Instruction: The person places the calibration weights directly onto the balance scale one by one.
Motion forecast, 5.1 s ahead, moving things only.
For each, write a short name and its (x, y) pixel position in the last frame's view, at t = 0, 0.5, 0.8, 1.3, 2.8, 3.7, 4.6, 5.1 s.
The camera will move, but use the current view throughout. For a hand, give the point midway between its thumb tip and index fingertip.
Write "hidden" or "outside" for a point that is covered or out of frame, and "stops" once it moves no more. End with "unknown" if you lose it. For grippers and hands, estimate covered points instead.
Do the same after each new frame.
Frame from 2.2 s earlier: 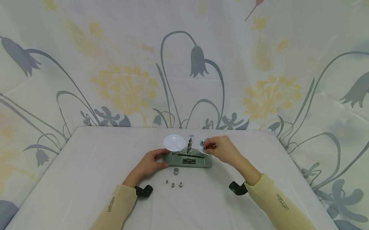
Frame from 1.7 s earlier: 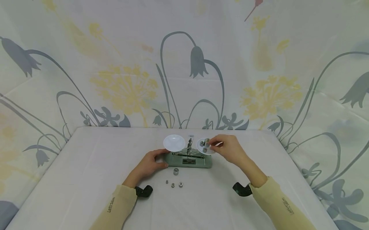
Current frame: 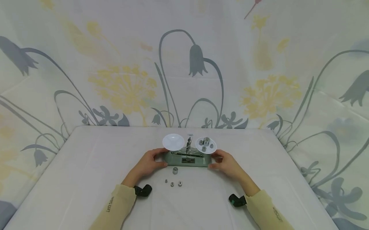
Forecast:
left hand: (170, 157) (170, 156) (170, 155) (167, 160) (178, 172) (179, 172) (178, 169) (174, 168)

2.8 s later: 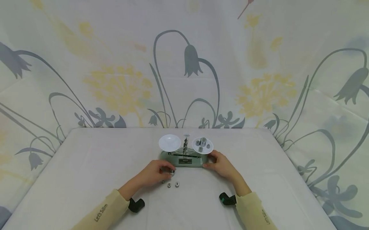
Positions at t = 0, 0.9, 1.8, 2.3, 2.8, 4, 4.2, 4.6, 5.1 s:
large steel calibration weight: (172, 172) (172, 172) (171, 171) (167, 169) (164, 165) (164, 142) (166, 140) (171, 139) (173, 139)
left hand: (175, 173) (176, 173) (174, 170) (171, 168) (167, 166) (167, 142) (170, 140) (175, 138) (177, 139)

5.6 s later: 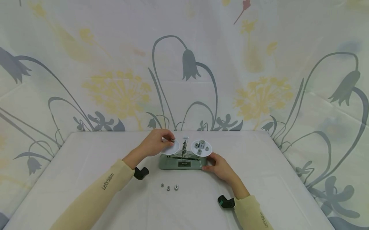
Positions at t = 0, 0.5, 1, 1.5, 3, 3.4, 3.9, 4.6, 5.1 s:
left hand: (176, 142) (174, 142) (169, 141) (157, 145) (163, 180) (165, 183) (165, 185) (165, 184) (161, 180)

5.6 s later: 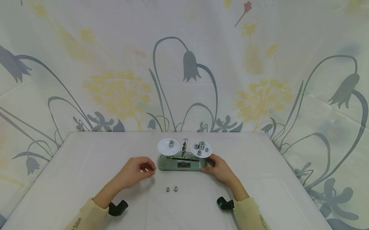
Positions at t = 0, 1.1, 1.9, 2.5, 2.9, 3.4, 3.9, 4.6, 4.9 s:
tiny steel calibration weight: (155, 171) (157, 153) (165, 146) (169, 147) stops
left hand: (157, 171) (159, 153) (166, 146) (171, 147) (173, 149) (172, 148) (165, 146) (155, 155) (155, 161)

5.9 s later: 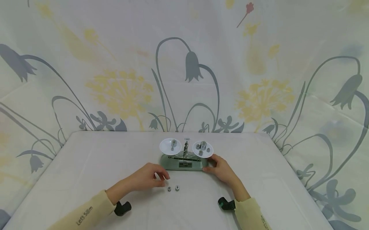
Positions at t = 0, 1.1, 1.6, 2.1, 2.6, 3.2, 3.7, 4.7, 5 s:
small steel calibration weight: (169, 188) (170, 190) (170, 190) (171, 190) (170, 187) (166, 182) (161, 175) (150, 154) (154, 151)
left hand: (169, 181) (173, 191) (173, 191) (173, 190) (172, 187) (168, 182) (163, 175) (153, 155) (156, 152)

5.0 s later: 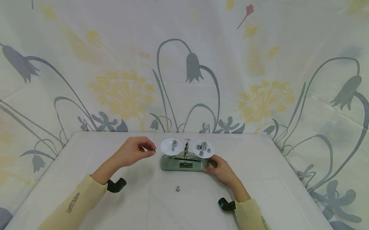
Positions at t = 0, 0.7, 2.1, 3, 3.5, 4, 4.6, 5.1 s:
small steel calibration weight: (155, 151) (164, 147) (171, 149) stops
left hand: (157, 152) (166, 147) (172, 149) (159, 151) (157, 160) (164, 169) (171, 174) (178, 181)

